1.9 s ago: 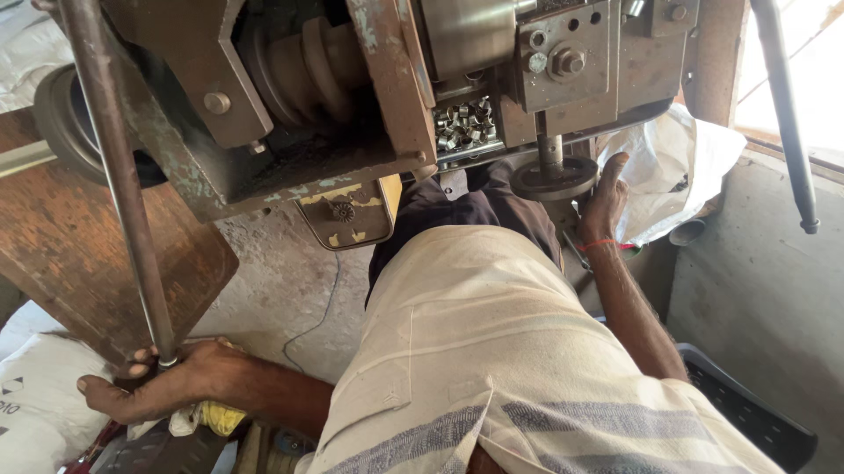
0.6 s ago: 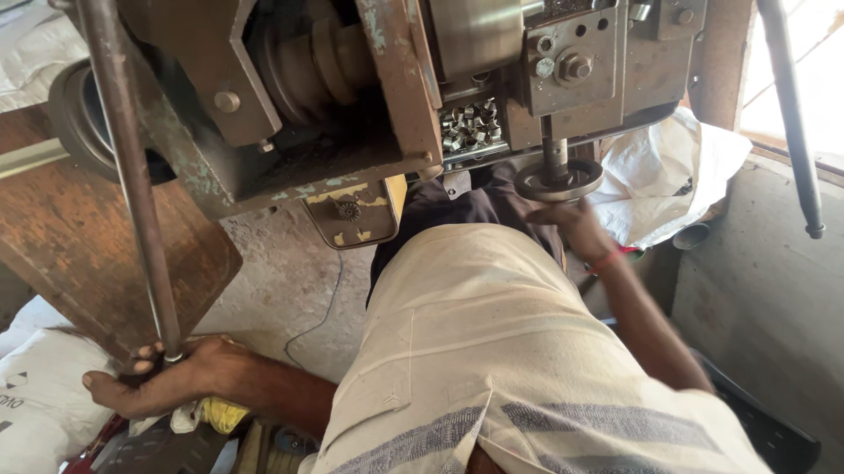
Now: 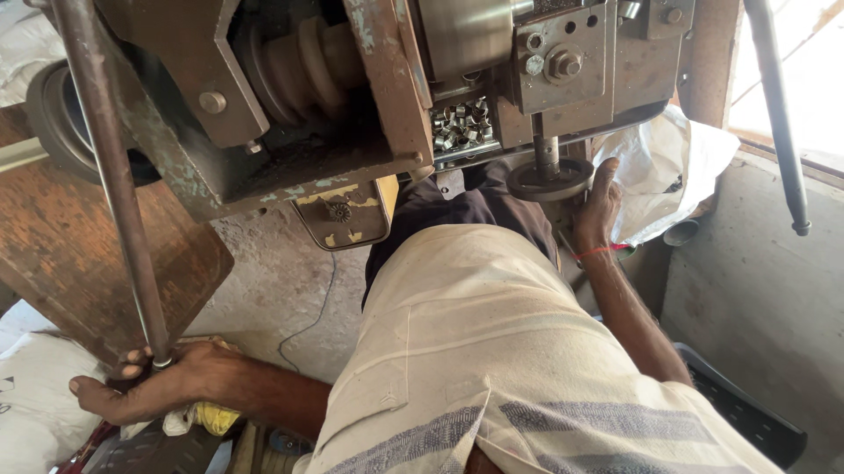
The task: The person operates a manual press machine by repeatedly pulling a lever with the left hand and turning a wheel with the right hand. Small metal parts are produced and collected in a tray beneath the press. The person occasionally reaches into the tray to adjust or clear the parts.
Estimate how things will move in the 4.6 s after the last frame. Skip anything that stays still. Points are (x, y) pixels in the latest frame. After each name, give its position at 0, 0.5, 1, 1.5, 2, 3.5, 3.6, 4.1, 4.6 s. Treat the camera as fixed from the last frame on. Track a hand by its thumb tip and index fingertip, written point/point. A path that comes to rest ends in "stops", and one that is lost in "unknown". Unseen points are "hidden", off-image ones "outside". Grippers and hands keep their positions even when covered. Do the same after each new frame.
left hand: (89, 394)/(74, 377) (93, 394)/(76, 380) (85, 394)/(83, 375) (91, 399)/(83, 382) (88, 397)/(75, 383) (108, 389)/(101, 365) (102, 392)/(95, 374) (89, 397)/(71, 379) (87, 394)/(77, 374)
right hand: (620, 165)/(575, 172) (627, 171)/(578, 180) (570, 191)/(557, 198) (522, 207)/(529, 201) (537, 191)/(527, 203) (542, 190)/(545, 176) (545, 189)/(551, 173) (532, 194)/(527, 195) (620, 158)/(572, 172)

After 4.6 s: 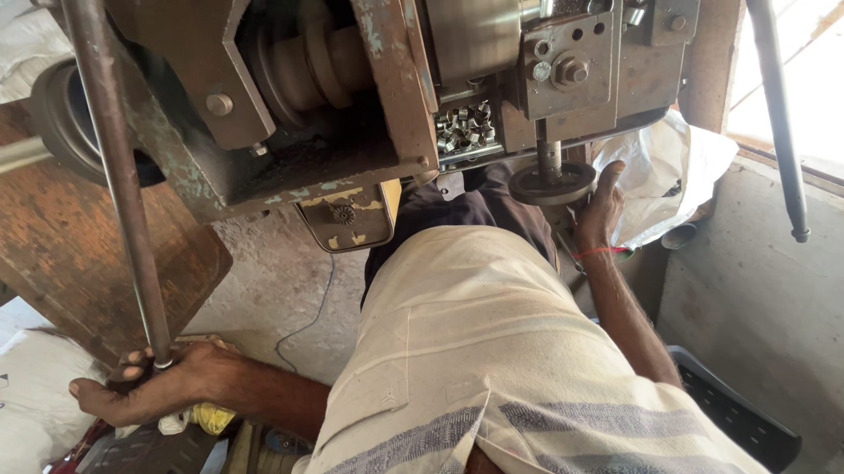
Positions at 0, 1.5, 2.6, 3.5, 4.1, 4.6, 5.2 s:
long steel lever: (121, 184) (119, 182) (124, 176) (110, 173) stops
round metal handwheel: (553, 182) (551, 180) (536, 174) (545, 176) stops
left hand: (84, 395)/(74, 374) (85, 398)/(72, 384) (109, 371)/(135, 368) (74, 396)/(88, 382) (68, 392)/(64, 373) (70, 390)/(64, 371) (75, 392)/(65, 375)
right hand: (619, 161)/(572, 173) (566, 189)/(555, 176) (531, 190)/(536, 179) (493, 200)/(491, 200) (513, 203)/(510, 201) (611, 165)/(566, 189) (624, 151)/(583, 188)

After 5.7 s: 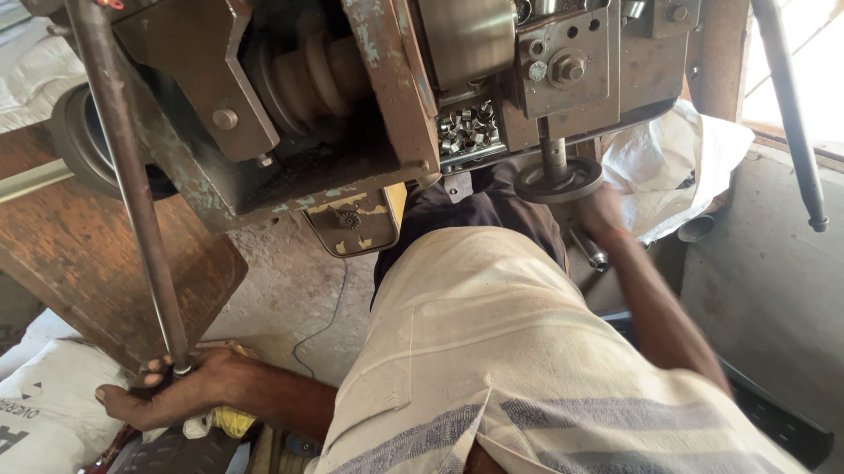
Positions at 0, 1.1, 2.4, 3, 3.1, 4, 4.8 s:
left hand: (104, 399)/(101, 382) (105, 406)/(99, 388) (112, 403)/(98, 389) (107, 405)/(97, 388) (108, 405)/(97, 389) (108, 408)/(102, 388) (129, 394)/(122, 381)
right hand: (577, 186)/(565, 187) (529, 202)/(526, 198) (559, 214)/(546, 214) (542, 199)/(534, 190) (571, 188)/(559, 177) (629, 164)/(584, 190) (540, 202)/(536, 196)

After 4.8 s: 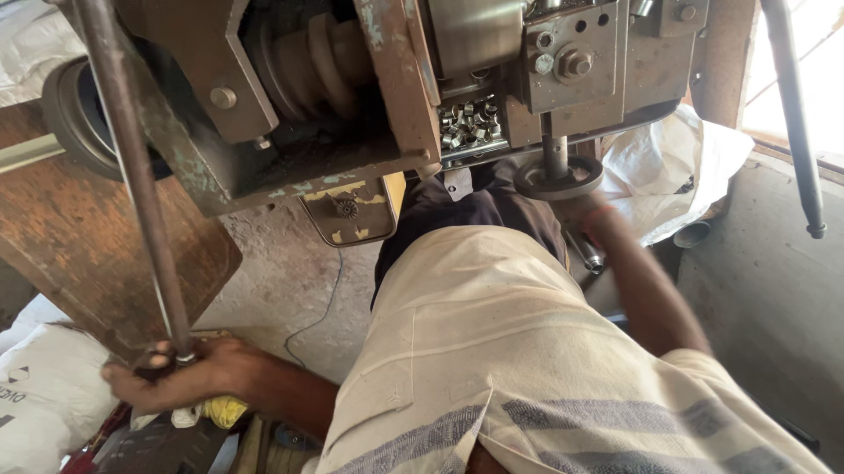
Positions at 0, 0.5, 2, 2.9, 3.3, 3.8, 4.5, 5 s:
left hand: (121, 379)/(114, 366) (101, 388)/(90, 371) (99, 394)/(89, 378) (103, 390)/(89, 373) (104, 388)/(90, 371) (104, 387)/(97, 370) (115, 381)/(112, 365) (99, 392)/(92, 372)
right hand: (543, 199)/(539, 192) (568, 191)/(558, 181) (568, 208)/(551, 204) (545, 189)/(537, 190) (637, 167)/(589, 170) (561, 188)/(549, 202) (556, 181)/(555, 175) (575, 185)/(568, 171)

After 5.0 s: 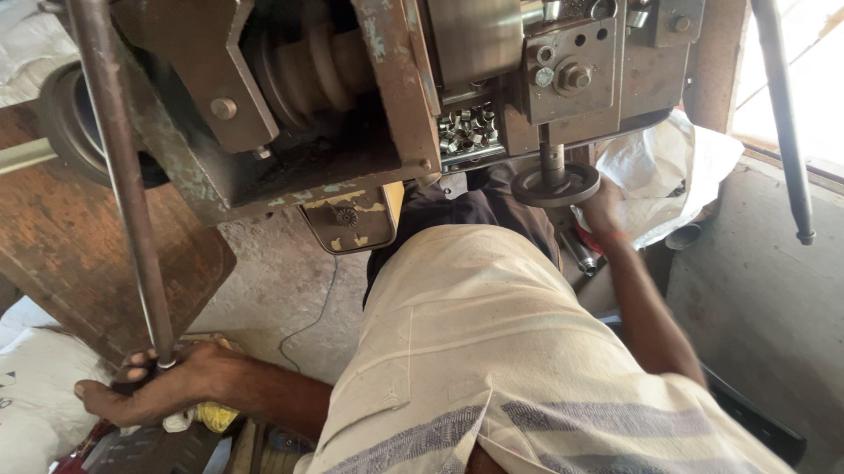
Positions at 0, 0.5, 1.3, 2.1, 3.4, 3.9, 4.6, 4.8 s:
left hand: (86, 399)/(78, 379) (89, 396)/(81, 379) (89, 399)/(79, 379) (89, 394)/(83, 376) (98, 393)/(84, 374) (109, 390)/(93, 372) (92, 395)/(78, 378) (94, 396)/(76, 381)
right hand: (568, 187)/(561, 173) (632, 170)/(584, 174) (577, 183)/(560, 188) (563, 194)/(551, 184) (518, 198)/(517, 202) (539, 202)/(538, 193) (528, 199)/(525, 198) (599, 182)/(568, 189)

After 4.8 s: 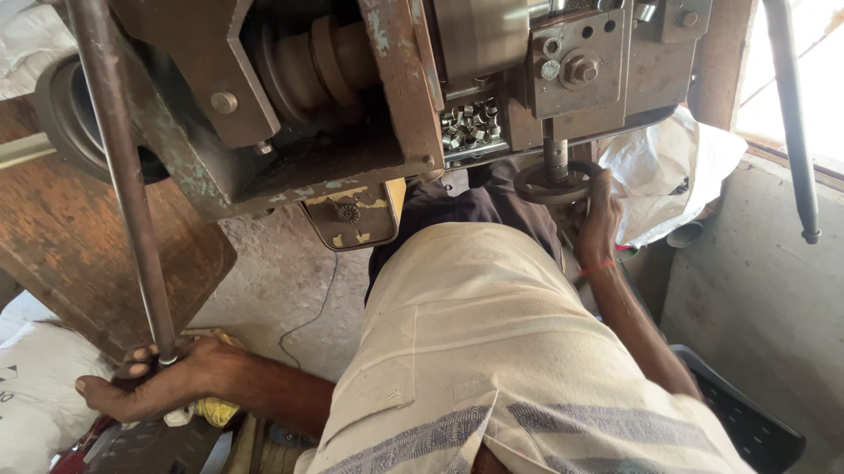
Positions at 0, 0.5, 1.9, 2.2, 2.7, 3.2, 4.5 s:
right hand: (601, 180)/(569, 187) (636, 164)/(587, 183) (557, 183)/(555, 176) (598, 177)/(567, 210) (627, 169)/(584, 184) (570, 197)/(558, 193) (625, 171)/(583, 173)

